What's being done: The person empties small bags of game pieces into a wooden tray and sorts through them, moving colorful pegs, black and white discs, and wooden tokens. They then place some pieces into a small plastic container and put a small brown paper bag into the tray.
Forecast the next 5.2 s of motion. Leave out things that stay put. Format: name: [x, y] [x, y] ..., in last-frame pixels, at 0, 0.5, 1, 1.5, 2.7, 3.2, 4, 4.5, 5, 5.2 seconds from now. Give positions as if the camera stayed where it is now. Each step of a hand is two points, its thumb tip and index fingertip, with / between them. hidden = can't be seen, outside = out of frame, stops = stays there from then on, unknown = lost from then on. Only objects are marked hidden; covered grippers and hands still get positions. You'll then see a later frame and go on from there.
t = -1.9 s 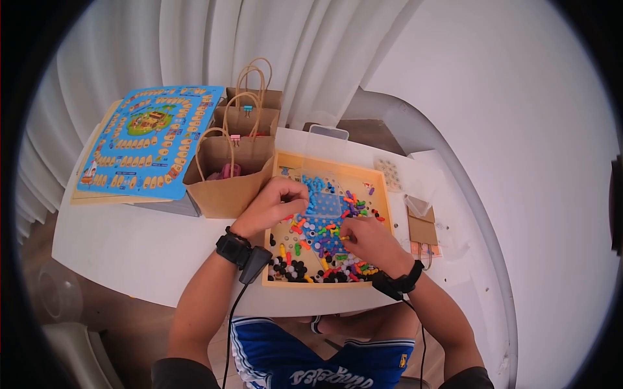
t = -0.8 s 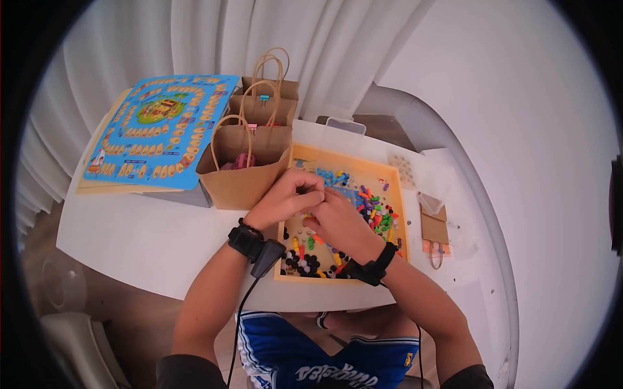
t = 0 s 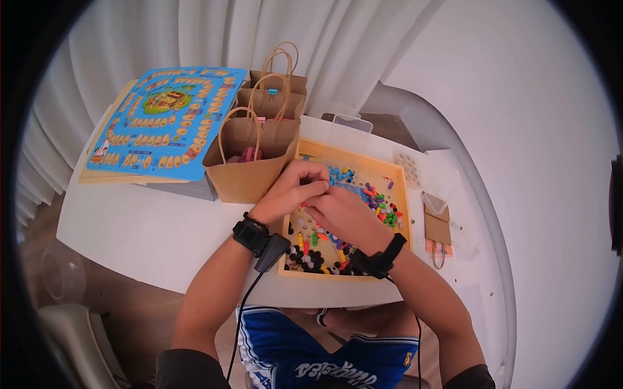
yellow peg: [325, 269] [325, 269] [325, 269] [325, 269] [325, 269] [325, 269] [325, 269] [331, 268] [332, 266] [339, 244]
left hand: [326, 188]/[317, 194] [327, 188]/[319, 193] [327, 189]/[320, 193] [329, 190]/[324, 193] [329, 191]/[327, 195] [313, 244]/[323, 239] [310, 240]/[318, 237] [335, 269]/[342, 264] [334, 265]/[337, 259] [339, 244]/[342, 237]
right hand: [315, 211]/[313, 207] [315, 222]/[318, 219] [381, 179]/[379, 174] [431, 179]/[424, 177] [428, 183]/[421, 190] [426, 182]/[419, 190] stops

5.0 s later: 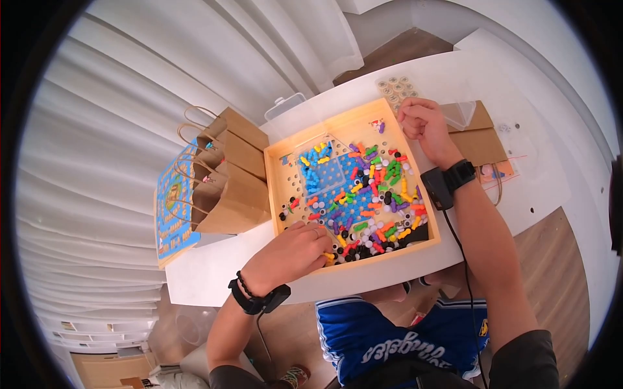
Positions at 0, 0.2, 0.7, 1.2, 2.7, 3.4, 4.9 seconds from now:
yellow peg: [329, 257] [321, 236] [326, 170] [326, 170] hidden hidden hidden
left hand: [324, 257]/[325, 251] [316, 238]/[316, 230] [313, 183]/[316, 171] [338, 248]/[343, 239] [349, 183]/[350, 173] [369, 172]/[366, 167] [315, 167]/[313, 158]

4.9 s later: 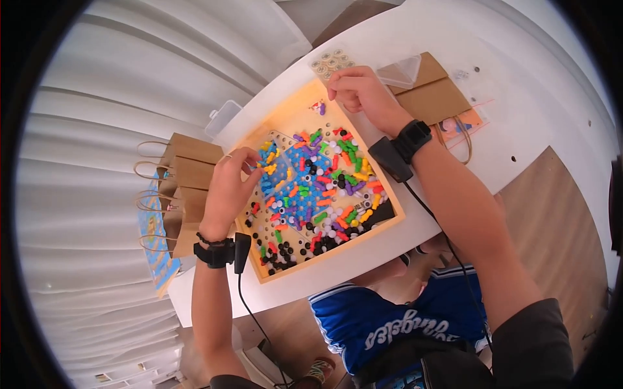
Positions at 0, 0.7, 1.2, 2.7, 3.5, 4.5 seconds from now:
yellow peg: [366, 216] [366, 216] [366, 216] hidden [330, 198] hidden
left hand: [260, 169]/[256, 161] [262, 231]/[260, 223] [281, 232]/[277, 225] [373, 215]/[374, 209] [329, 202]/[334, 193] [303, 181]/[301, 172]

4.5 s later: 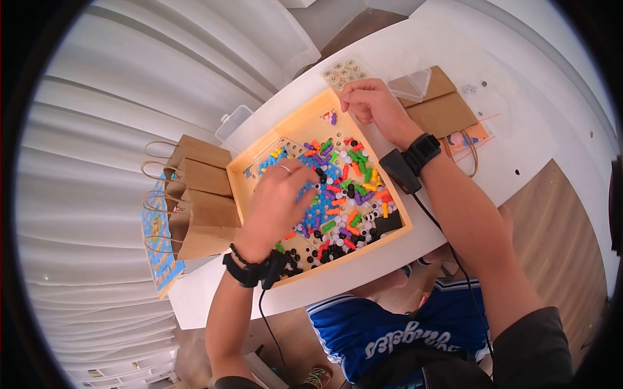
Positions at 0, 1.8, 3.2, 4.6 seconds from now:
left hand: [313, 189]/[311, 181] [368, 193]/[371, 185] [361, 191]/[364, 182] [379, 222]/[388, 213]

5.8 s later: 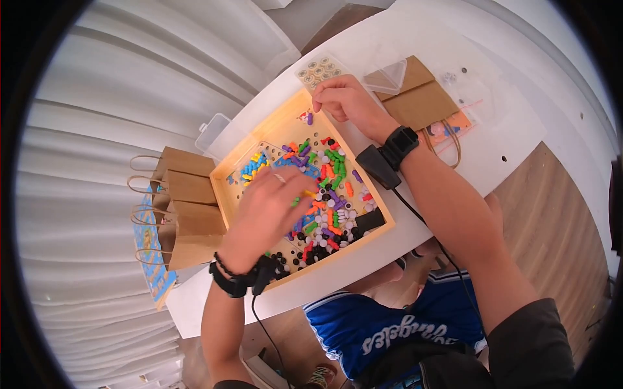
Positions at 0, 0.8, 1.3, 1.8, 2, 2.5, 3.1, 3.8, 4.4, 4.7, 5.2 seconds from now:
left hand: [309, 202]/[312, 192] [248, 177]/[246, 169] [210, 187]/[216, 192] [211, 207]/[219, 214] [210, 213]/[216, 220] [210, 217]/[216, 220] [210, 219]/[215, 222] [213, 218]/[218, 219] stops
right hand: [316, 97]/[319, 110] [316, 98]/[319, 111] [318, 98]/[321, 110] [319, 96]/[323, 108] [308, 96]/[313, 106] [264, 254]/[255, 248] [256, 228]/[249, 225] [261, 219]/[253, 219] [265, 218]/[260, 216] [271, 215]/[267, 210] [282, 219]/[279, 214]

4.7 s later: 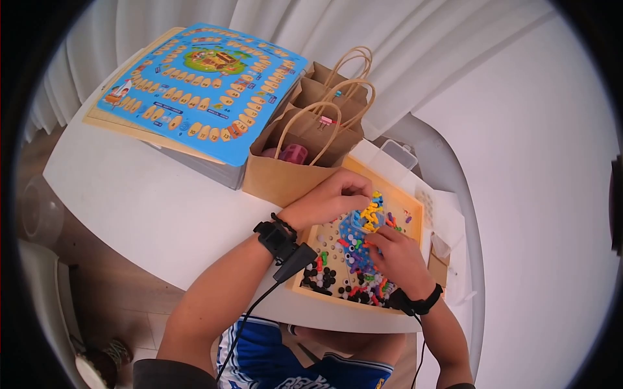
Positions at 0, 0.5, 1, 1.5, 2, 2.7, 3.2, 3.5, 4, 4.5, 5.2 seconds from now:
orange peg: hidden [372, 254] [374, 207] hidden hidden hidden hidden hidden hidden hidden hidden
orange peg: [400, 277] [400, 277] [400, 277] [400, 277] [400, 277] [400, 277] [400, 277] [400, 277] [400, 277] [400, 277] [410, 251]
right hand: [372, 248]/[371, 241] [374, 258]/[376, 253] [392, 226]/[392, 219] [376, 256]/[377, 251] [379, 274]/[380, 267] [396, 254]/[395, 246] [392, 266]/[393, 258] [388, 274]/[388, 266] [386, 287]/[384, 280] [398, 248]/[397, 238] [415, 258]/[416, 252]

